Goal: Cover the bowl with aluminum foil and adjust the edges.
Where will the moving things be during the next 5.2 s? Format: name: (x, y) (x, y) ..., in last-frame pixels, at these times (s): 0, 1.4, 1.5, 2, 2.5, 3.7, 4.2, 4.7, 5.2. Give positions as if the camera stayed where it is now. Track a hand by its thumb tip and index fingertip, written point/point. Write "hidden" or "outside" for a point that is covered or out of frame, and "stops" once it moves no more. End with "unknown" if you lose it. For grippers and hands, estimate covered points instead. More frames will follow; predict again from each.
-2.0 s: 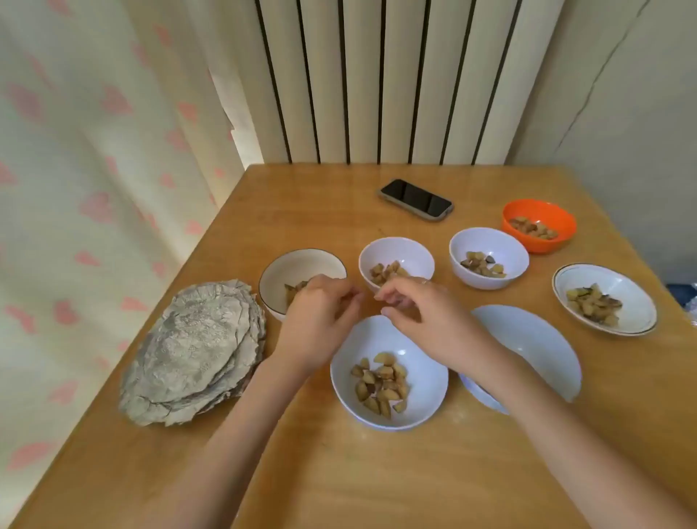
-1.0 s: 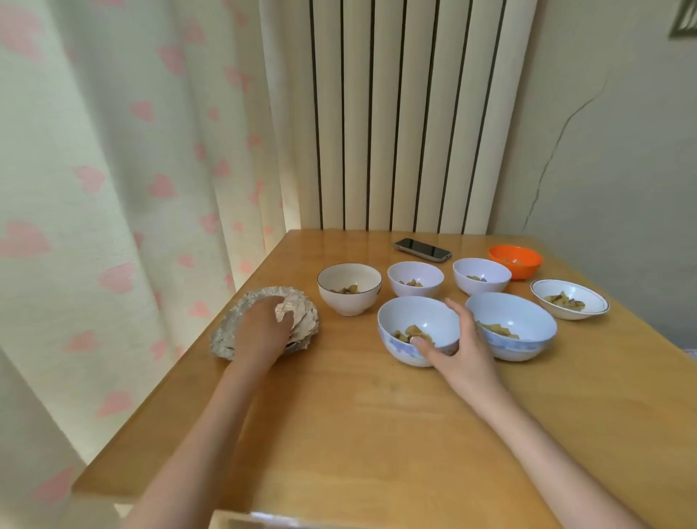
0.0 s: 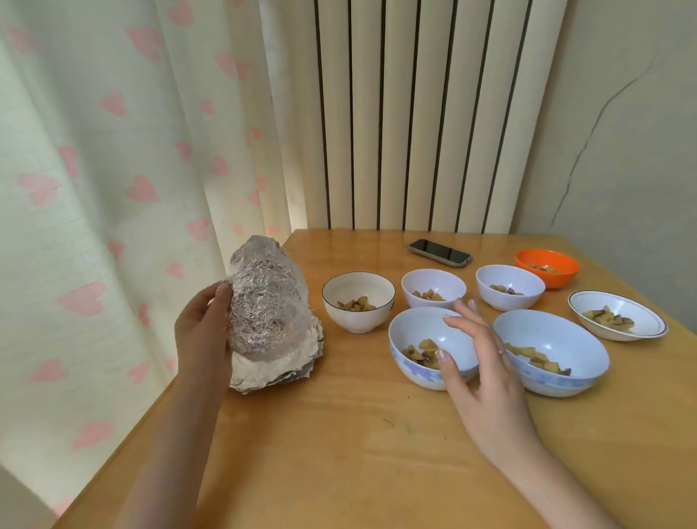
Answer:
aluminum foil sheet: (265, 299) (413, 359) (411, 353) (367, 323) (362, 411) (333, 446) (322, 456) (321, 451) (324, 447)
small white plastic bowl: (509, 289) (507, 288) (504, 287) (473, 263) (411, 453) (337, 468) stops
left hand: (229, 285)/(234, 282) (393, 342)/(401, 338) (390, 338)/(400, 333) (337, 325)/(357, 315) (328, 404)/(339, 388) (285, 412)/(286, 406) (346, 479)/(298, 377) outside/(297, 388) outside/(291, 391)
right hand: (436, 350)/(438, 319) (514, 298)/(511, 287) (510, 304)/(511, 303) (504, 285)/(497, 291) (442, 514)/(440, 521) (380, 410)/(366, 395) (317, 411)/(305, 379) (315, 419)/(303, 378) (348, 388)/(332, 390)

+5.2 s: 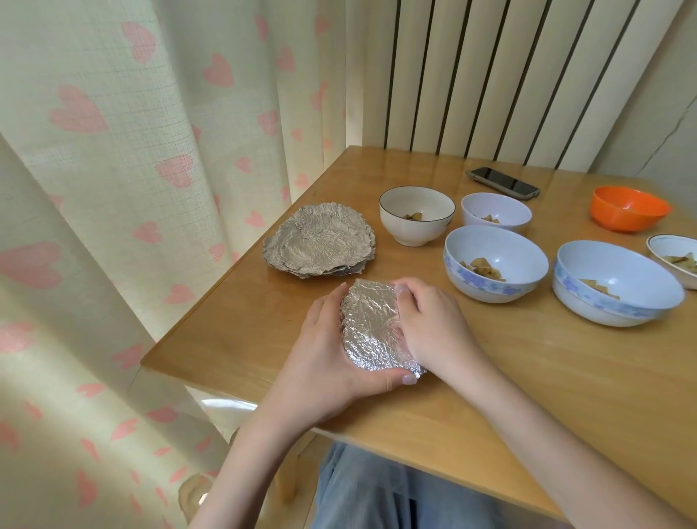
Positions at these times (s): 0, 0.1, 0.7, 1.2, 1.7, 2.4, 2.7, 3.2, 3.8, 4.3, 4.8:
aluminum foil sheet: (375, 327) (375, 329) (378, 334) (381, 329) (382, 331) (377, 334) (381, 337) (374, 339) (382, 334) (380, 335) (391, 334)
left hand: (415, 389)/(350, 276) (413, 385)/(349, 278) (349, 287)/(357, 277) (334, 270)/(345, 301) (368, 264)/(383, 278) (359, 260)/(384, 274) (336, 272)/(360, 275) (346, 265)/(385, 284) (303, 266)/(342, 278) (330, 273)/(372, 295) (339, 266)/(372, 259)
right hand: (403, 281)/(385, 283) (403, 281)/(388, 292) (360, 281)/(352, 281) (401, 256)/(382, 254) (404, 273)/(398, 308) (415, 289)/(395, 283) (421, 275)/(378, 286) (417, 299)/(406, 282) (458, 276)/(429, 272) (430, 289)/(403, 313) (442, 288)/(424, 275)

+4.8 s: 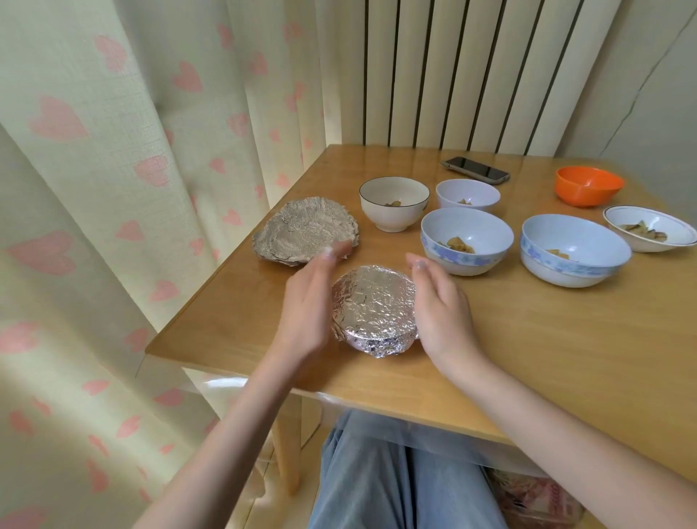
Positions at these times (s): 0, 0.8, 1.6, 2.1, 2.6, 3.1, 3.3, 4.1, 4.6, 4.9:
aluminum foil sheet: (375, 305) (376, 308) (379, 289) (375, 276) (379, 277) (377, 278) (382, 278) stops
small white plastic bowl: (375, 321) (376, 322) (379, 303) (375, 288) (379, 289) (377, 290) (381, 290) stops
left hand: (323, 245)/(353, 240) (346, 247)/(372, 244) (316, 249)/(351, 250) (310, 230)/(324, 225) (371, 227)/(372, 260) (372, 226)/(387, 232) (366, 224)/(384, 249) (350, 223)/(369, 235) (343, 220)/(373, 237) (371, 242)/(363, 207)
right hand: (417, 260)/(402, 252) (423, 264)/(411, 253) (424, 249)/(395, 252) (427, 244)/(418, 240) (414, 244)/(396, 250) (415, 246)/(406, 238) (416, 241)/(397, 237) (416, 223)/(376, 244) (421, 234)/(389, 237) (440, 261)/(425, 249)

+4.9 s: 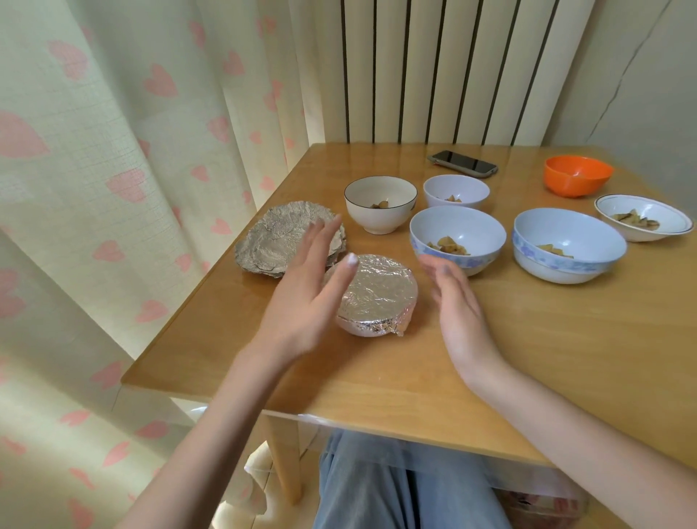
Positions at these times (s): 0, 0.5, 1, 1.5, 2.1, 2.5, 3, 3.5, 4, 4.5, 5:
small white plastic bowl: (375, 303) (372, 308) (371, 308) (372, 309) (374, 310) (374, 311) (368, 314) stops
left hand: (356, 254)/(347, 214) (391, 338)/(428, 273) (391, 336)/(425, 282) (395, 338)/(428, 286) (398, 337)/(426, 287) (397, 340)/(431, 291) (396, 343)/(419, 294) (391, 344)/(409, 285) (389, 344)/(405, 277) (394, 353)/(410, 268) (393, 344)/(411, 276)
right hand: (431, 267)/(415, 254) (392, 331)/(416, 304) (399, 319)/(417, 310) (408, 319)/(441, 294) (415, 322)/(428, 298) (412, 305)/(427, 303) (409, 310)/(428, 299) (402, 296)/(417, 296) (398, 308)/(406, 278) (399, 331)/(409, 295) (415, 294)/(419, 291)

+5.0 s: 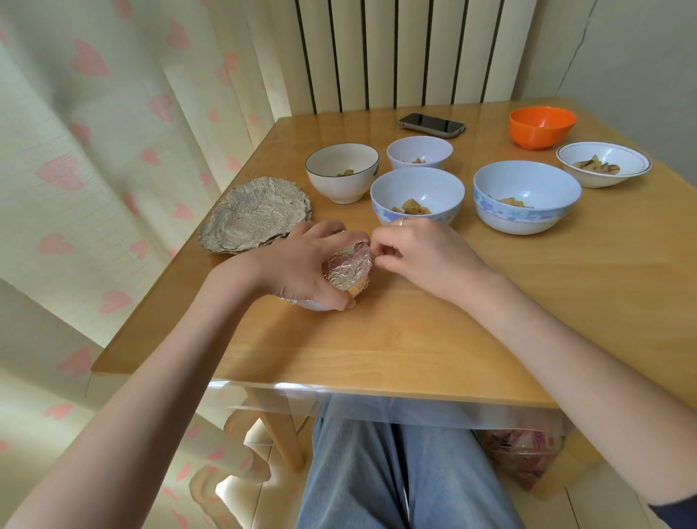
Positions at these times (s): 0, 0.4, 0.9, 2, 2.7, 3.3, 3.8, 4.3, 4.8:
left hand: (352, 307)/(371, 241) (351, 304)/(371, 241) (350, 304)/(372, 231) (358, 311)/(379, 240) (362, 304)/(376, 244) (354, 303)/(370, 258) (351, 308)/(373, 250) (352, 307)/(371, 253) (365, 328)/(373, 237)
right hand: (376, 257)/(380, 254) (383, 289)/(353, 273) (363, 294)/(335, 253) (360, 288)/(366, 260) (366, 283)/(364, 285) (364, 287)/(365, 273) (368, 254)/(383, 252) (363, 258)/(380, 250) (358, 297)/(364, 268)

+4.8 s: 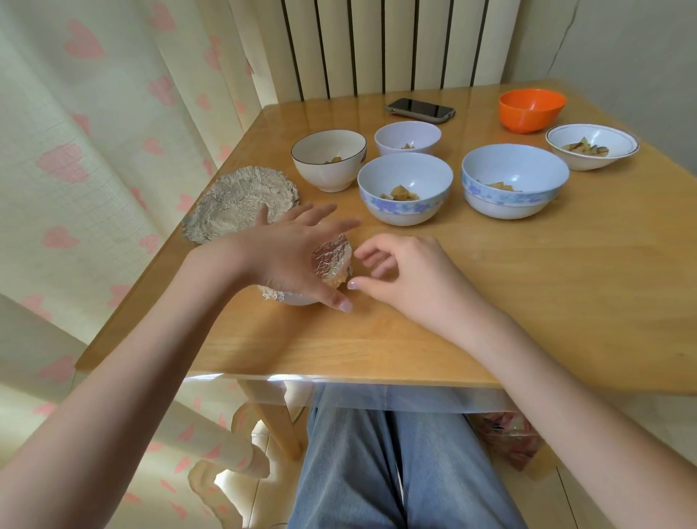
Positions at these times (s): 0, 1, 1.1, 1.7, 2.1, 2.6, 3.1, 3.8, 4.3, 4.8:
aluminum foil sheet: (317, 261) (312, 261) (312, 260) (314, 259) (307, 262) (308, 263) (295, 262) (306, 270) stops
left hand: (353, 316)/(361, 225) (327, 315)/(358, 236) (325, 313)/(357, 236) (326, 308)/(356, 236) (323, 330)/(339, 206) (327, 315)/(339, 222) (280, 330)/(316, 208) (322, 329)/(359, 240) (318, 319)/(357, 243) (326, 313)/(349, 238)
right hand: (346, 285)/(351, 256) (338, 277)/(355, 269) (338, 273)/(357, 267) (341, 255)/(357, 248) (325, 291)/(347, 272) (322, 291)/(353, 275) (307, 307)/(333, 298) (316, 294)/(342, 282) (321, 285)/(350, 286) (349, 292)/(336, 238)

